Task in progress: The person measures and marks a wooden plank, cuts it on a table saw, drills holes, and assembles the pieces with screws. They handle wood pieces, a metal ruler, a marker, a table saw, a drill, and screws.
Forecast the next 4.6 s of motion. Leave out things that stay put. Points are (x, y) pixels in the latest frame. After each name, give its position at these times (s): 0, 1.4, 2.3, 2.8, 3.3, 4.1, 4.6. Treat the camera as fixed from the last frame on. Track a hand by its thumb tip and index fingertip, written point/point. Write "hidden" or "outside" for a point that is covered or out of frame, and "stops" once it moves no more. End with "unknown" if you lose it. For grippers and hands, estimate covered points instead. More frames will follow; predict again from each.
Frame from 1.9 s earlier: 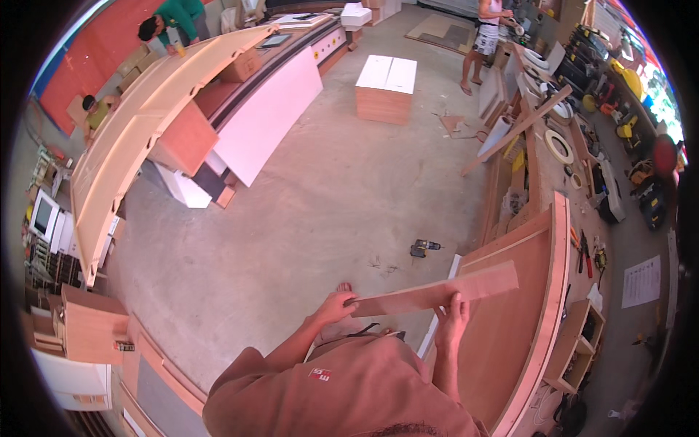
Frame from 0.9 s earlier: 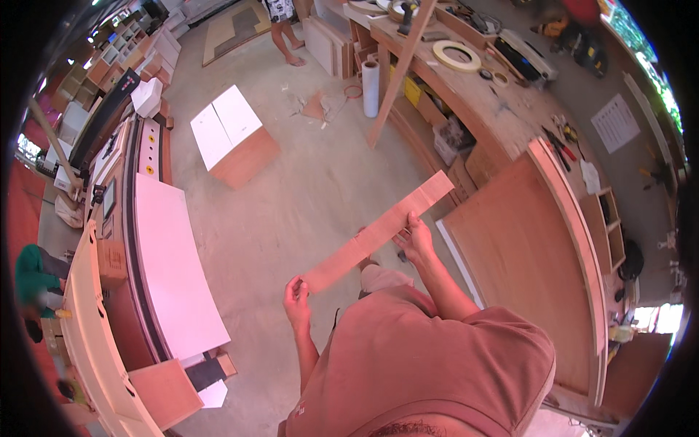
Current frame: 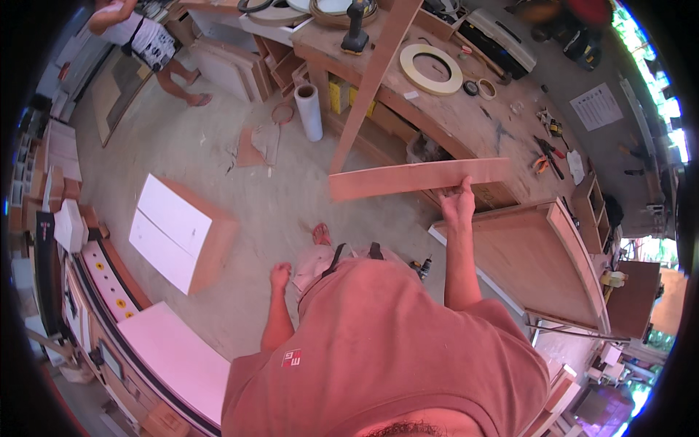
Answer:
short plywood strip: (421, 177) (470, 160) (471, 152) (470, 155) stops
cordless drill with orange bit: (356, 24) (356, 24) (347, 21) (334, 17) (376, 77) (439, 85) (440, 86)
left hand: (288, 262)/(289, 262) (425, 119)/(428, 113) (347, 47)/(343, 37) (327, 33)/(325, 32) (356, 108)/(351, 93) (415, 114)/(413, 94) (415, 113)/(414, 95)
right hand: (469, 176)/(458, 169) (484, 182)/(478, 197) (438, 152)/(456, 135) (439, 156)/(455, 137) (451, 163)/(460, 142) stops

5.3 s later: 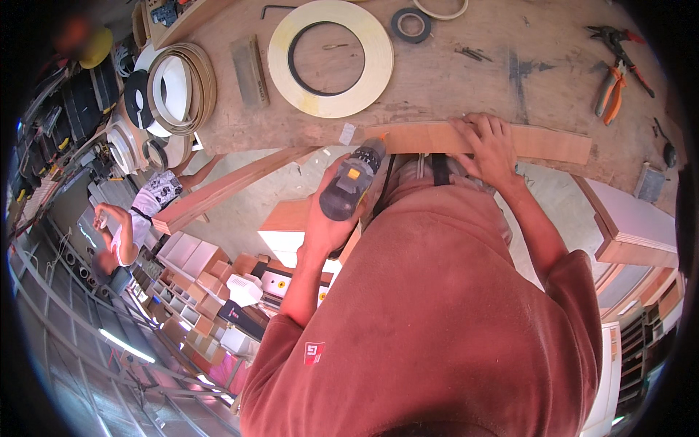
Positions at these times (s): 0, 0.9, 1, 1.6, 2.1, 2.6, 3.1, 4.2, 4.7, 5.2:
cordless drill with orange bit: (349, 184) (364, 173) (364, 168) (360, 172) (414, 201) (443, 201) (437, 187) (449, 182) (457, 166) (452, 163)
left hand: (367, 198)/(347, 155) (361, 194)/(353, 147) (361, 193)/(353, 146) (359, 194)/(343, 152) (400, 205)/(389, 156) (423, 205)/(414, 156) (417, 197)/(406, 147) (424, 193)/(415, 143) (427, 184)/(421, 135) (419, 177)/(412, 131)
right hand: (458, 153)/(454, 118) (457, 160)/(450, 122) (457, 160)/(450, 122) (454, 153)/(451, 117) (464, 151)/(473, 109) (470, 150)/(475, 115) stops

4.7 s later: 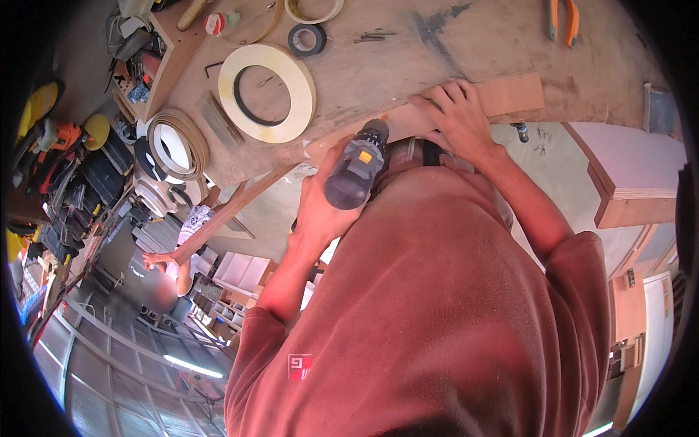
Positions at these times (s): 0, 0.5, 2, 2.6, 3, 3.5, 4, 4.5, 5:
short plywood strip: (423, 114) (421, 110) (371, 120) (374, 118) (374, 118) (374, 117) (377, 117) stops
cordless drill with orange bit: (356, 168) (353, 157) (409, 153) (402, 153) (404, 153) (398, 146) (396, 142) (389, 142) (396, 141)
left hand: (367, 183)/(351, 137) (362, 177)/(346, 135) (416, 172)/(396, 117) (410, 170)/(393, 117) (411, 170)/(396, 116) (407, 164)/(396, 109) stops
right hand: (426, 134)/(414, 98) (425, 128)/(414, 94) (460, 108)/(464, 60) (458, 111)/(462, 60) unknown

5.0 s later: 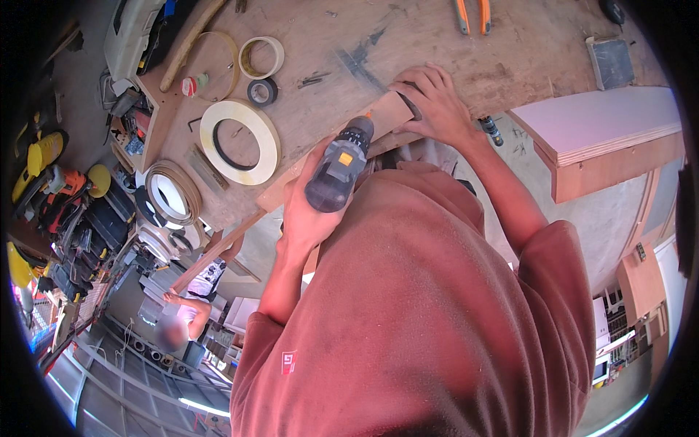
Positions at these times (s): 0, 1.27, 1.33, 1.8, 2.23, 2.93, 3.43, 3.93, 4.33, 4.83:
short plywood strip: (333, 146) (339, 138) (339, 138) (328, 144) (320, 148) (328, 144) (327, 131) (332, 143) (345, 133) (353, 140)
cordless drill with orange bit: (339, 167) (336, 154) (336, 153) (340, 150) (358, 156) (306, 43) (365, 2) (368, 28) stops
left hand: (351, 185)/(332, 137) (344, 174)/(335, 124) (344, 173)/(335, 124) (346, 171)/(328, 122) (370, 171)/(342, 123) (361, 60)/outside (408, 29)/outside (318, 159)/(315, 145) (345, 146)/(337, 134) (352, 145)/(344, 137)
right hand: (403, 129)/(392, 85) (399, 135)/(386, 92) (399, 135)/(385, 92) (399, 121)/(383, 85) (397, 119)/(383, 83) (400, 127)/(393, 87) (424, 89)/(449, 91) (455, 86)/(462, 80) (463, 101)/(476, 90) (382, 116)/(391, 102)

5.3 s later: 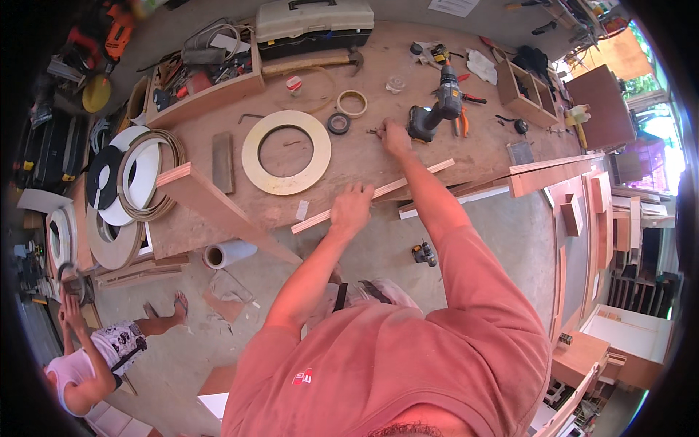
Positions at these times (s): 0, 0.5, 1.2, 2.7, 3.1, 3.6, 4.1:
short plywood strip: (375, 194) (373, 188) (364, 178) (516, 290) (535, 268) (570, 234) (591, 193)
small bunch of dark screws: (375, 132) (372, 126) (476, 271) hidden hidden hidden hidden
left hand: (367, 204)/(367, 195) (358, 202)/(355, 192) (348, 192)/(340, 181) (514, 290)/(519, 288) (525, 267)/(533, 254) (555, 240)/(560, 223) (580, 200)/(585, 186)
right hand: (377, 135)/(381, 130) (361, 131)/(362, 123) (457, 250)/(451, 238) (523, 301)/(515, 306) (538, 278)/(535, 284) (575, 236)/(573, 243) (596, 195)/(593, 199)

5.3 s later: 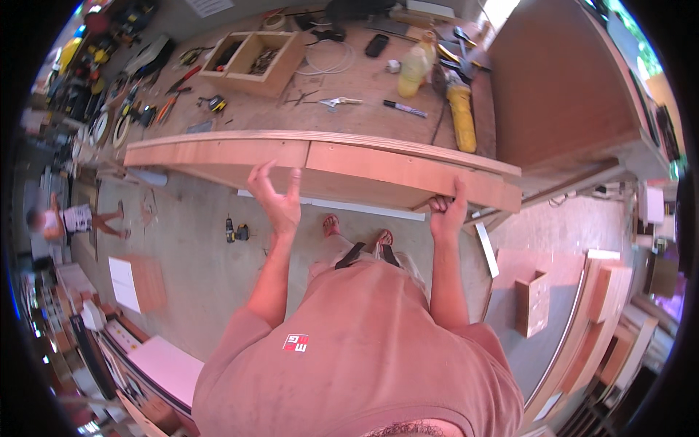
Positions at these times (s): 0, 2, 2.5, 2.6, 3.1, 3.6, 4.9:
short plywood strip: (421, 175) (406, 318) (404, 279) (400, 274) (377, 272) (391, 278) (392, 280)
long L-shaped plywood rail assembly: (306, 147) (268, 309) (299, 294) (299, 292) (301, 272) (304, 282) (305, 281)
left hand: (300, 171)/(269, 160) (270, 305)/(275, 299) (277, 297)/(281, 294) (276, 296)/(278, 293) (256, 276)/(257, 273) (264, 286)/(266, 283) (265, 283)/(266, 281)
right hand: (459, 179)/(451, 186) (411, 316)/(409, 319) (422, 287)/(417, 287) (418, 280)/(412, 280) (400, 278)/(393, 278) (410, 289)/(405, 291) (409, 291)/(403, 289)

